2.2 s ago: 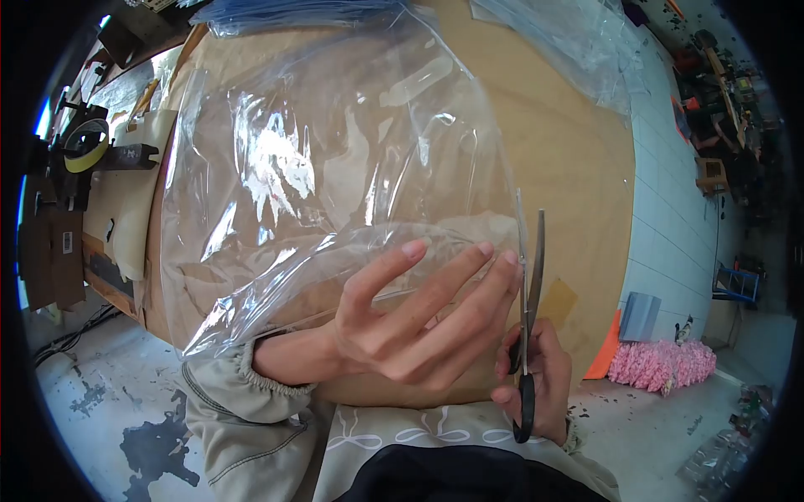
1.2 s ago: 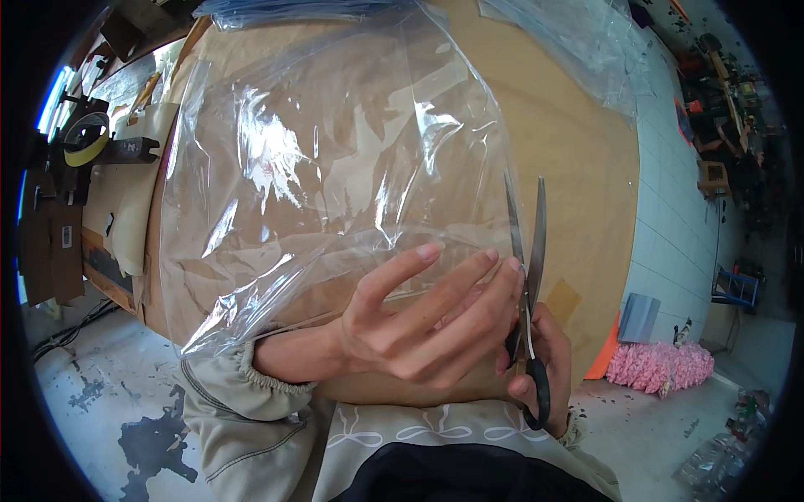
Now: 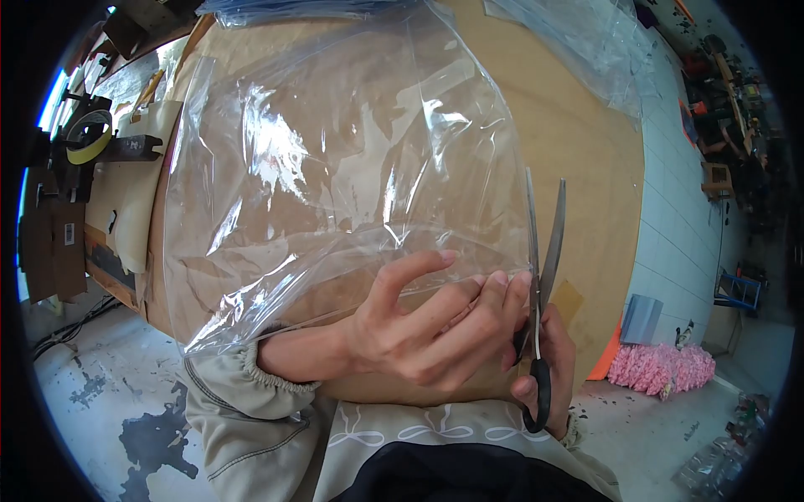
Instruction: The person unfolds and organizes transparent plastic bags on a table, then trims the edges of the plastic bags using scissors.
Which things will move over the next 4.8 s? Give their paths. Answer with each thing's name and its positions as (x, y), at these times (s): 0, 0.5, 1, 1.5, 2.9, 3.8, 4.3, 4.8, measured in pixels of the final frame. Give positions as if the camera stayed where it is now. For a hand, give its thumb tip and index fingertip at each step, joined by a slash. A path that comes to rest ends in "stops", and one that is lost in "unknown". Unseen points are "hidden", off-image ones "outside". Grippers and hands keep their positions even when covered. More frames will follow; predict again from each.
right hand: (505, 393)/(514, 323) (495, 391)/(517, 321) (488, 388)/(515, 323) (492, 395)/(515, 320) (492, 392)/(516, 320) (494, 377)/(513, 318) (493, 369)/(516, 323) (493, 365)/(521, 317)

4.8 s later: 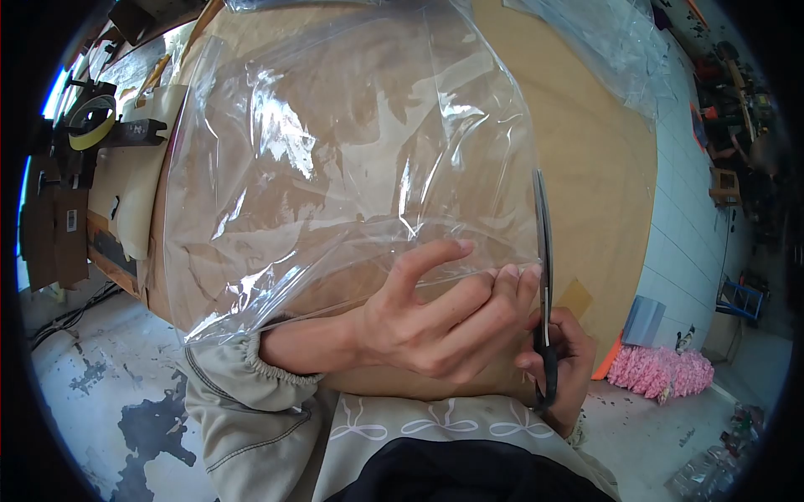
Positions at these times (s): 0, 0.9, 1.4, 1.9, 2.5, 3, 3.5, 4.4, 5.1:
transparent plastic bag: (357, 169) (354, 174) (355, 177) (354, 179) (352, 179) (348, 206) (318, 276) (339, 237) (366, 269)
black-handled scissors: (545, 292) (560, 315) (548, 284) (546, 278) (546, 276) (585, 265) stops
left hand: (488, 295)/(527, 272) (485, 288)/(526, 277) (496, 318)/(531, 303) (501, 314)/(533, 299) (503, 312)/(532, 298) (434, 374)/(491, 365) (450, 427)/(465, 378) (441, 369)/(463, 300) (394, 471)/(428, 432)
right hand: (500, 362)/(530, 315) (533, 384)/(539, 334) (504, 350)/(526, 301) (504, 343)/(524, 297) (504, 336)/(524, 299) (575, 317)/(596, 296) (484, 357)/(473, 370) (567, 243)/(582, 235) (542, 293)/(541, 299)

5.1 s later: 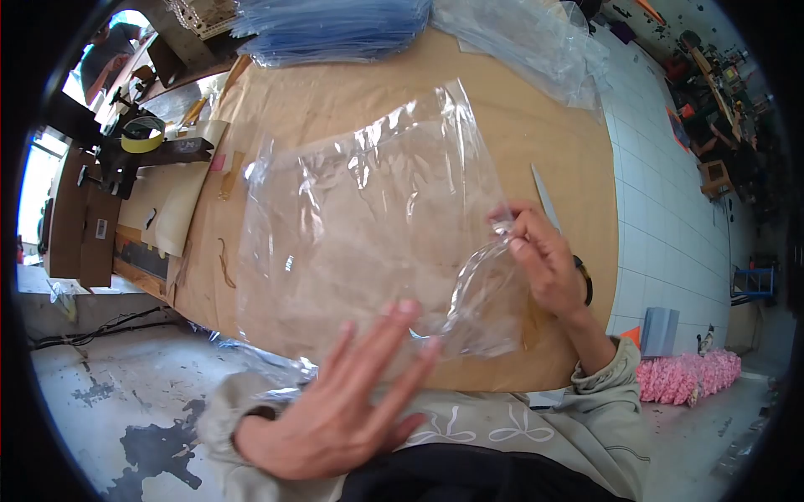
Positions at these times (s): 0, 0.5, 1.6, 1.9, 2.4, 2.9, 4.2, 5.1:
transparent plastic bag: (374, 238) (410, 271) (403, 231) (408, 230) (409, 228) (413, 230) stops
black-handled scissors: (559, 236) (559, 236) (558, 236) (567, 244) (559, 285) (544, 287) (540, 283) (550, 199)
left hand: (404, 420)/(429, 339) (417, 111)/(414, 111) (406, 108)/(395, 120) (411, 104)/(404, 115) (410, 103)/(407, 112) (414, 106)/(406, 121) (415, 110)/(400, 129) (413, 110)/(404, 117)
right hand: (516, 244)/(515, 248) (522, 239)/(511, 257) (556, 267)/(565, 248) (566, 282)/(580, 245) (563, 329)/(553, 307) (539, 335)/(536, 313) (531, 340)/(537, 312) (558, 237)/(563, 212)

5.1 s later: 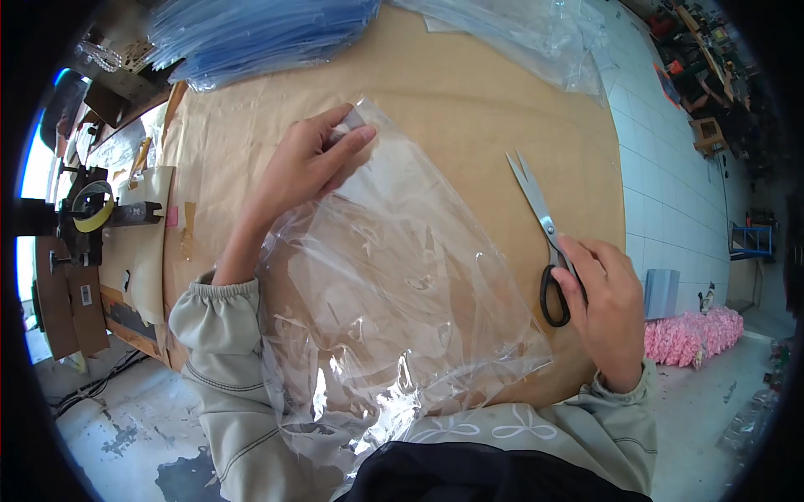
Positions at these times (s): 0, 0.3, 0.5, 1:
transparent plastic bag: (389, 289) (370, 277) (370, 283) (363, 271)
black-handled scissors: (551, 238) (547, 223) stops
thin clear plastic strip: hidden hidden (493, 254) (470, 181)
left hand: (370, 130)/(361, 136) (458, 292)/(488, 270) (465, 307)/(499, 283) (460, 317)/(495, 299)
right hand: (560, 276)/(566, 247) (508, 273)/(500, 263) (514, 264)/(511, 253) (487, 150)/(484, 140)

